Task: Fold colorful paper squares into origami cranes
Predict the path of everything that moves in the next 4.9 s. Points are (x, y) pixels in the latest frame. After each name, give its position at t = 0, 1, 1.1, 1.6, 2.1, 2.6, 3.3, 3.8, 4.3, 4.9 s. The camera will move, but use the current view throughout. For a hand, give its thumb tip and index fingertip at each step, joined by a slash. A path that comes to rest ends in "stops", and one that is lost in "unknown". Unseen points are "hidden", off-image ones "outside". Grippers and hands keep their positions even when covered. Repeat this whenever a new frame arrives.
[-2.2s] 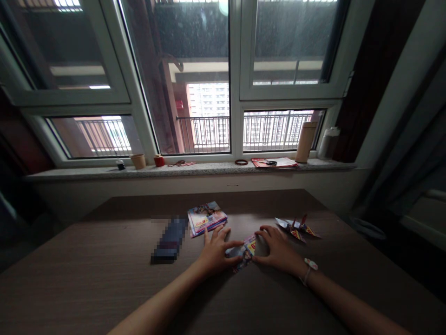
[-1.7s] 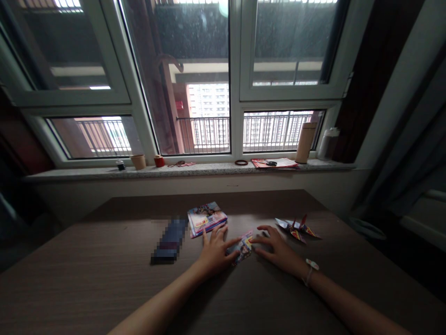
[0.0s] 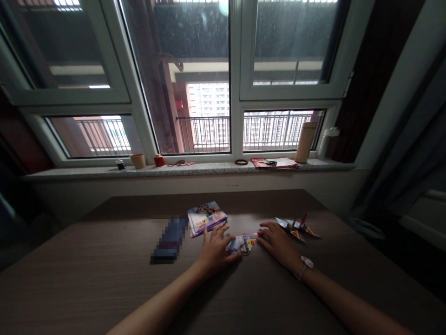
left hand: (240, 256)/(237, 240) (236, 246)/(238, 241) (235, 244)/(237, 231) (232, 245)/(236, 224) (234, 248)/(239, 238) (237, 251)/(243, 242) (238, 256)/(245, 244) stops
right hand: (259, 238)/(258, 236) (257, 240)/(253, 240) (258, 238)/(254, 239) (261, 235)/(257, 234) (260, 238)/(254, 237) (258, 241)/(251, 237) (255, 245)/(247, 236) (257, 245)/(247, 239) (254, 251)/(248, 239) (266, 249)/(247, 240)

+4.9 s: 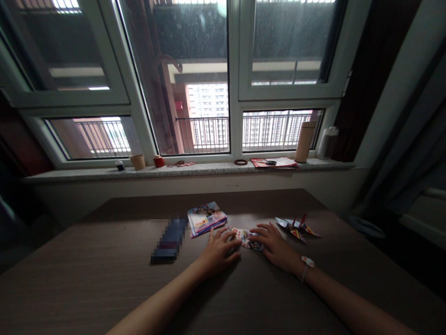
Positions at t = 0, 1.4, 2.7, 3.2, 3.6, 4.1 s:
left hand: (238, 256)/(243, 243) (239, 259)/(247, 249) (242, 262)/(250, 252) (242, 262)/(247, 246) (245, 259)/(248, 239) (244, 257)/(248, 240)
right hand: (266, 249)/(247, 240) (252, 243)/(250, 242) (255, 243)/(249, 237) (254, 242)/(248, 236) (258, 239)/(251, 232) (259, 239)/(255, 242)

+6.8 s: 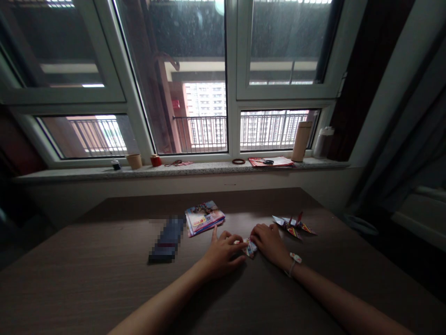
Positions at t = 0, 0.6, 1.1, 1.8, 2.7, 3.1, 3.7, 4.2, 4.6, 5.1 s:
left hand: (245, 260)/(252, 247) (245, 260)/(252, 247) (246, 260)/(251, 247) (245, 260)/(251, 248) (248, 253)/(251, 242) (246, 253)/(251, 243) (247, 252)/(251, 243) (247, 253)/(250, 241) (244, 248)/(246, 236) (244, 248)/(246, 237)
right hand: (253, 234)/(252, 239) (252, 235)/(253, 239) (253, 235)/(253, 239) (252, 236)/(252, 239) (252, 237)/(251, 238) (258, 236)/(253, 233) (261, 237)/(262, 243) (261, 235)/(263, 240) (257, 232)/(258, 236) (258, 233)/(259, 236)

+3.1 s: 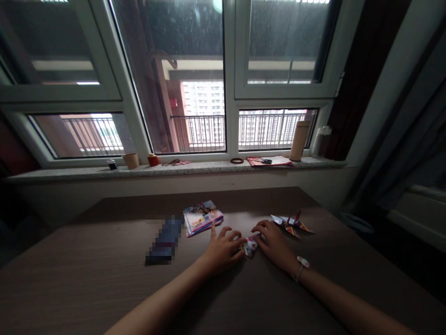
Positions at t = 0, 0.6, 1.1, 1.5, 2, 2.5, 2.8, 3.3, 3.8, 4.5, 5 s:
right hand: (256, 236)/(252, 232) (259, 237)/(261, 242) (260, 234)/(261, 239) (255, 232)/(257, 236) (256, 233)/(257, 235) (252, 240)/(257, 237) (251, 242)/(256, 236) (249, 246)/(255, 235) (249, 248)/(256, 236) (251, 243)/(257, 235) (249, 247)/(257, 236)

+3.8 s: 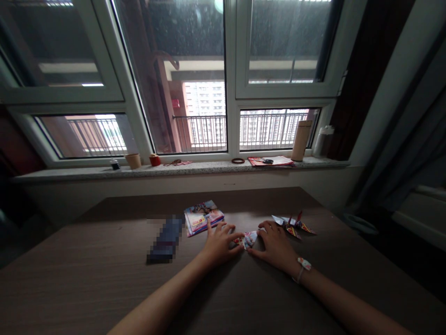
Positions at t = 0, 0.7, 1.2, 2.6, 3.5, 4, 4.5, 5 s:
right hand: (249, 249)/(256, 236) (251, 243)/(257, 236) (250, 247)/(257, 236) (252, 233)/(252, 237) (253, 233)/(252, 236) (251, 233)/(251, 237) stops

